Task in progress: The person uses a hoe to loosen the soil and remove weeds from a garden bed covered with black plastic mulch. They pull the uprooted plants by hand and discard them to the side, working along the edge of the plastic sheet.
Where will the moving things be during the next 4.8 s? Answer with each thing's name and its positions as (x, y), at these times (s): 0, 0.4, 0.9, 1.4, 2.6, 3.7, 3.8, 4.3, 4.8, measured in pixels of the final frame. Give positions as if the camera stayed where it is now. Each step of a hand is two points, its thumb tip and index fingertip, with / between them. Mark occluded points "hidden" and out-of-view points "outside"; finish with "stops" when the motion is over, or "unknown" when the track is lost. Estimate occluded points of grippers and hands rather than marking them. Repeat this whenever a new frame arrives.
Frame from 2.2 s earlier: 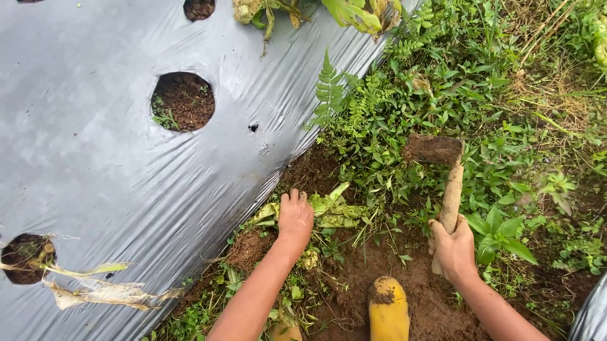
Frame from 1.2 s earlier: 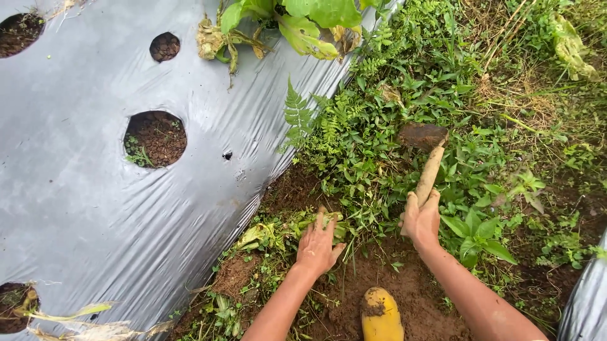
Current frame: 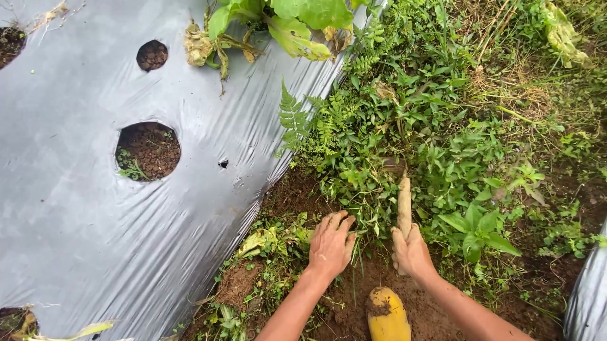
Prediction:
small hoe with wooden handle: (404, 204) (402, 229) (415, 212) (410, 241) (433, 233) (392, 260) (393, 261) (444, 212) (415, 240)
left hand: (353, 235)/(352, 220) (344, 219)/(386, 204) (343, 194)/(354, 198) (354, 204)/(371, 206) (326, 197)/(341, 195) (355, 230)/(375, 222) (362, 244)/(381, 230) (341, 241)/(363, 243) (339, 226)/(348, 232)
right hand: (394, 230)/(396, 235) (392, 262)/(397, 262) (406, 240)/(409, 245) (401, 277)/(404, 278) (420, 268)/(429, 268) (387, 297)/(396, 290) (387, 297)/(395, 291) (423, 243)/(426, 242) (406, 276)/(411, 282)

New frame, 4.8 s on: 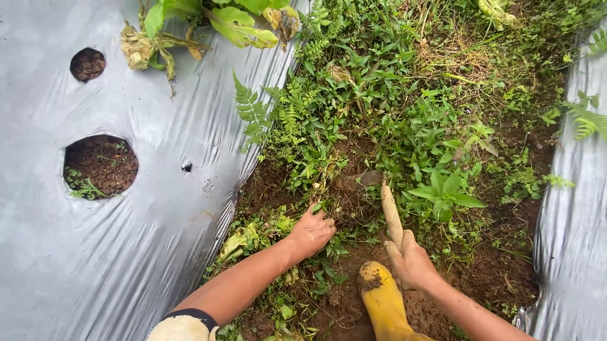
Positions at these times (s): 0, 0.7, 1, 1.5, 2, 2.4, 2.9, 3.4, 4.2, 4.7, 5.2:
small hoe with wooden handle: (391, 210) (394, 230) (418, 203) (417, 212) (400, 227) (404, 145) (389, 129) (393, 132) (341, 203) (376, 144) (366, 149)
left hand: (318, 212)/(328, 216) (339, 238)/(360, 219) (340, 231)/(359, 218) (327, 211)/(325, 202) (291, 195)/(304, 198) (286, 210)/(302, 200) (305, 232)/(307, 219) (304, 228)/(311, 214) (305, 206)/(329, 176) (305, 220)/(313, 210) (310, 222)/(314, 214)
right hand: (388, 246)/(394, 251) (389, 265)/(399, 272) (408, 240)/(413, 238) (404, 247)/(408, 251) (394, 261)/(401, 262) (382, 179)/(384, 179) (365, 161)/(374, 163) (365, 163)/(374, 163) (343, 237)/(347, 219) (360, 182)/(364, 178) (352, 187)/(358, 183)

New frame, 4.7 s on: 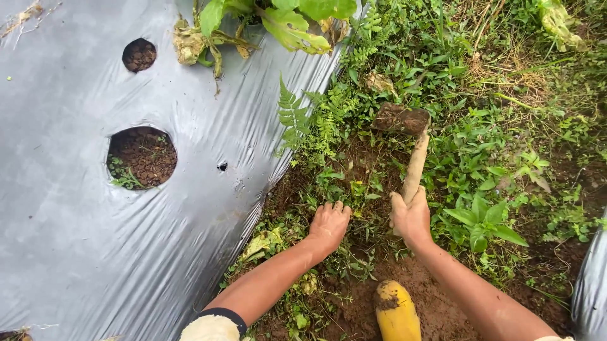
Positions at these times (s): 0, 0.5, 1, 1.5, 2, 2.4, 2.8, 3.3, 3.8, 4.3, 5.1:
small hoe with wooden handle: (416, 162) (404, 165) (372, 185) (380, 248) (411, 224) (404, 231) (431, 207) (419, 234) (420, 202) (377, 227) (405, 277)
bunch of uprooted green weeds: (337, 197) (334, 198) (332, 199) (343, 228) (347, 231) (347, 234) (347, 255) (351, 278) (350, 281) (346, 278) (348, 260)
left hand: (330, 229)/(339, 219) (335, 232)/(340, 224) (339, 228)/(339, 218) (331, 238)/(347, 234) (326, 244)/(349, 237) (328, 241)/(342, 241) (328, 249)/(345, 253) (343, 277)/(345, 266) (346, 287)/(344, 267) (341, 278)/(344, 263) (335, 275)/(347, 259)
right hand: (394, 200)/(398, 196) (385, 203)/(390, 199) (378, 220)/(381, 210) (391, 289)/(395, 271) (407, 258)/(412, 246) (406, 267)/(413, 254) (412, 254)/(418, 248) (413, 278)/(420, 268) (400, 245)/(407, 235) (386, 266)/(387, 261) (419, 320)/(421, 314)

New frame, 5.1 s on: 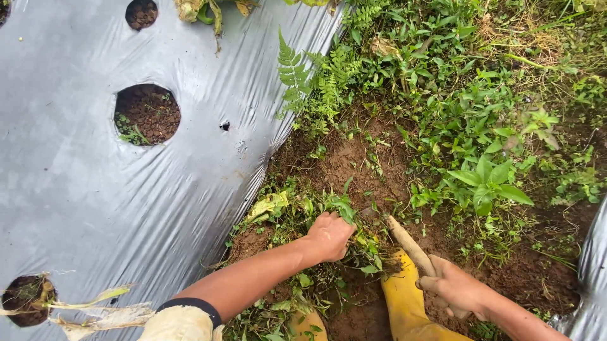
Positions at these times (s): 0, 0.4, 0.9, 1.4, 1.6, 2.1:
small hoe with wooden handle: (406, 242) (364, 175) (336, 208) (359, 178) (422, 134) (420, 211)
bunch of uprooted green weeds: (349, 225) (285, 141) (304, 163) (299, 178) (301, 181) (314, 182)
left hand: (337, 240)/(349, 226) (279, 167)/(290, 151) (306, 195)/(316, 171) (298, 206)/(299, 189) (302, 206)/(296, 196) (308, 201)/(312, 185)
right hand: (419, 281)/(422, 277) (372, 225)/(372, 215) (334, 241)/(339, 238) (342, 217)/(348, 213) (389, 178)/(396, 168) (404, 247)/(413, 240)

